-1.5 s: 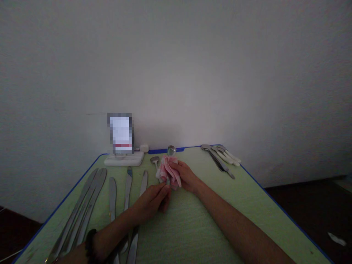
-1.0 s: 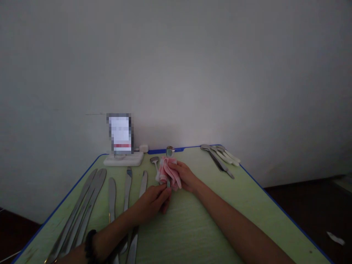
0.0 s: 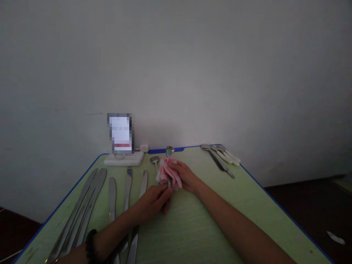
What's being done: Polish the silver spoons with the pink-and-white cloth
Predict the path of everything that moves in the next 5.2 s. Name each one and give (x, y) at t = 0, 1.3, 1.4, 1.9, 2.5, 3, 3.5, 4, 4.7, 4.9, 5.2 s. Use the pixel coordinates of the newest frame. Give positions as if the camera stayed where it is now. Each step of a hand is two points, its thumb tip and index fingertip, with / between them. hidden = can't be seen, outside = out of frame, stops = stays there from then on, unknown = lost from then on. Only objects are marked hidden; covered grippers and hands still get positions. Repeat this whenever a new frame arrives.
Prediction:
silver spoon: (169, 169) (169, 169) (170, 169) (170, 168) (173, 174) stops
pink-and-white cloth: (169, 172) (169, 172) (170, 172) (170, 173) (172, 165) (175, 167) (176, 164) (175, 167) stops
left hand: (173, 189)/(168, 205) (173, 189)/(168, 205) (173, 189)/(167, 205) (173, 189)/(167, 206) (172, 191)/(164, 209) (169, 185)/(165, 201) (167, 189)/(161, 204) (168, 190)/(162, 206) stops
right hand: (168, 163)/(166, 164) (167, 164)/(166, 165) (168, 164)/(166, 166) (167, 164)/(166, 166) (175, 155)/(172, 157) (176, 160)/(176, 158) (177, 158)/(179, 155) (176, 160)/(178, 155) (175, 159)/(175, 154) stops

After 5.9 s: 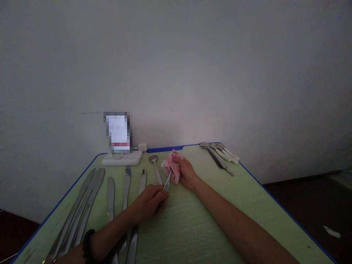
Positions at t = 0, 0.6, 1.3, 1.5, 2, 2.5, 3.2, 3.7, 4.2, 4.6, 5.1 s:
pink-and-white cloth: (172, 166) (172, 166) (172, 166) (174, 165) (176, 163) (178, 163) (175, 163) (178, 162) stops
left hand: (168, 190)/(161, 206) (168, 191)/(162, 206) (168, 191)/(161, 207) (167, 192)/(161, 208) (168, 193)/(161, 210) (168, 186)/(164, 208) (168, 184)/(163, 206) (169, 186)/(163, 206) (171, 187)/(165, 205) (171, 187)/(171, 196) (170, 187)/(171, 196)
right hand: (173, 158)/(173, 153) (172, 158)/(173, 153) (173, 159)/(172, 156) (175, 160)/(175, 153) (175, 153)/(175, 153) (184, 150)/(177, 158) (178, 152)/(176, 156) (181, 151)/(178, 151) (177, 152)/(175, 158) (182, 150)/(177, 156) (180, 151)/(175, 161)

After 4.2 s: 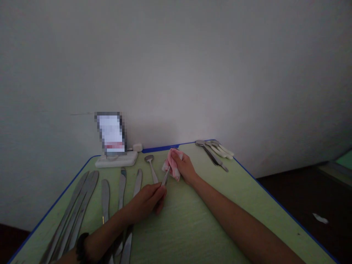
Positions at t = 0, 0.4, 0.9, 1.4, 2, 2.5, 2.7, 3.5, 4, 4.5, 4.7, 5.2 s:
left hand: (167, 186)/(161, 204) (166, 186)/(168, 195) (166, 186)/(167, 195) (164, 186)/(167, 193) (164, 186)/(160, 200) (165, 187)/(160, 202) stops

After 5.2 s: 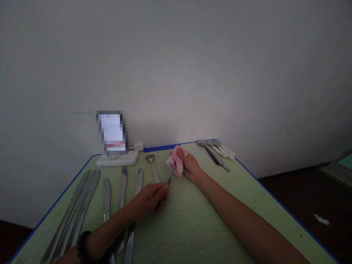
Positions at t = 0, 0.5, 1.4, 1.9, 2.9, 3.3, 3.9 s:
silver spoon: (173, 169) (170, 165) (171, 165) (171, 161) (171, 163) (172, 167) (171, 164)
pink-and-white cloth: (175, 161) (169, 170) (172, 165) (170, 166) (170, 169) (171, 166) (171, 164)
left hand: (169, 186)/(163, 203) (167, 180)/(164, 195) (167, 180)/(168, 191) (166, 178)/(165, 189) (168, 181)/(167, 191) (170, 185)/(162, 198) (165, 177)/(164, 188)
right hand: (177, 149)/(174, 151) (169, 157)/(163, 163) (174, 150)/(168, 156) (172, 153)/(166, 161) (172, 154)/(165, 161) (173, 150)/(166, 159) (175, 149)/(166, 158)

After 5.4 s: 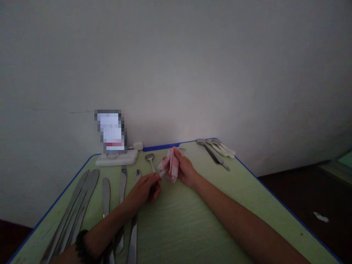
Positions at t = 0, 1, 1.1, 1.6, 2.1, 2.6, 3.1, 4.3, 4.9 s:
left hand: (160, 173)/(160, 185) (164, 176)/(157, 176) (166, 178)/(157, 176) (165, 176)/(158, 179) (162, 172)/(161, 176) (162, 172)/(160, 183) (159, 172)/(157, 183) (164, 176)/(162, 191) (162, 174)/(161, 187)
right hand: (175, 147)/(167, 156) (173, 149)/(164, 160) (172, 149)/(164, 159) (171, 151)/(163, 162) (169, 152)/(162, 164) (165, 155)/(165, 166) (171, 150)/(166, 160) (169, 151)/(164, 160) (170, 151)/(165, 157)

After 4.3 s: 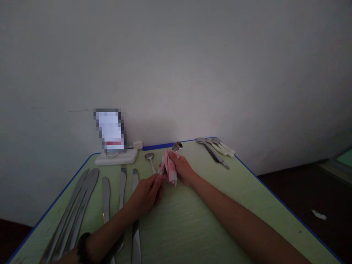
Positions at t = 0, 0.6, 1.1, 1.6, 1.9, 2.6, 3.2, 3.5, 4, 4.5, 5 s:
silver spoon: (167, 163) (168, 165) (169, 164) (169, 164) (169, 164) (168, 165) (171, 163) (168, 165) (163, 166) (160, 171) (161, 174)
pink-and-white cloth: (169, 166) (170, 166) (170, 165) (170, 165) (170, 165) (170, 165) (171, 163) (170, 165) (162, 162) (168, 152) (168, 153)
left hand: (163, 175)/(162, 190) (161, 174)/(161, 187) (163, 175)/(161, 191) (163, 175)/(162, 190) (163, 175)/(162, 191) (164, 175)/(162, 189) (162, 175)/(161, 188) (163, 175)/(162, 189) (158, 169)/(160, 182) (161, 177)/(158, 186) (164, 178)/(158, 186)
right hand: (169, 150)/(164, 159) (170, 150)/(165, 157) (172, 149)/(166, 155) (171, 149)/(166, 156) (171, 149)/(165, 155) (171, 149)/(165, 156) (174, 147)/(168, 154) (172, 149)/(164, 157) (162, 164)/(160, 162) (159, 169)/(157, 166) (159, 169)/(157, 167)

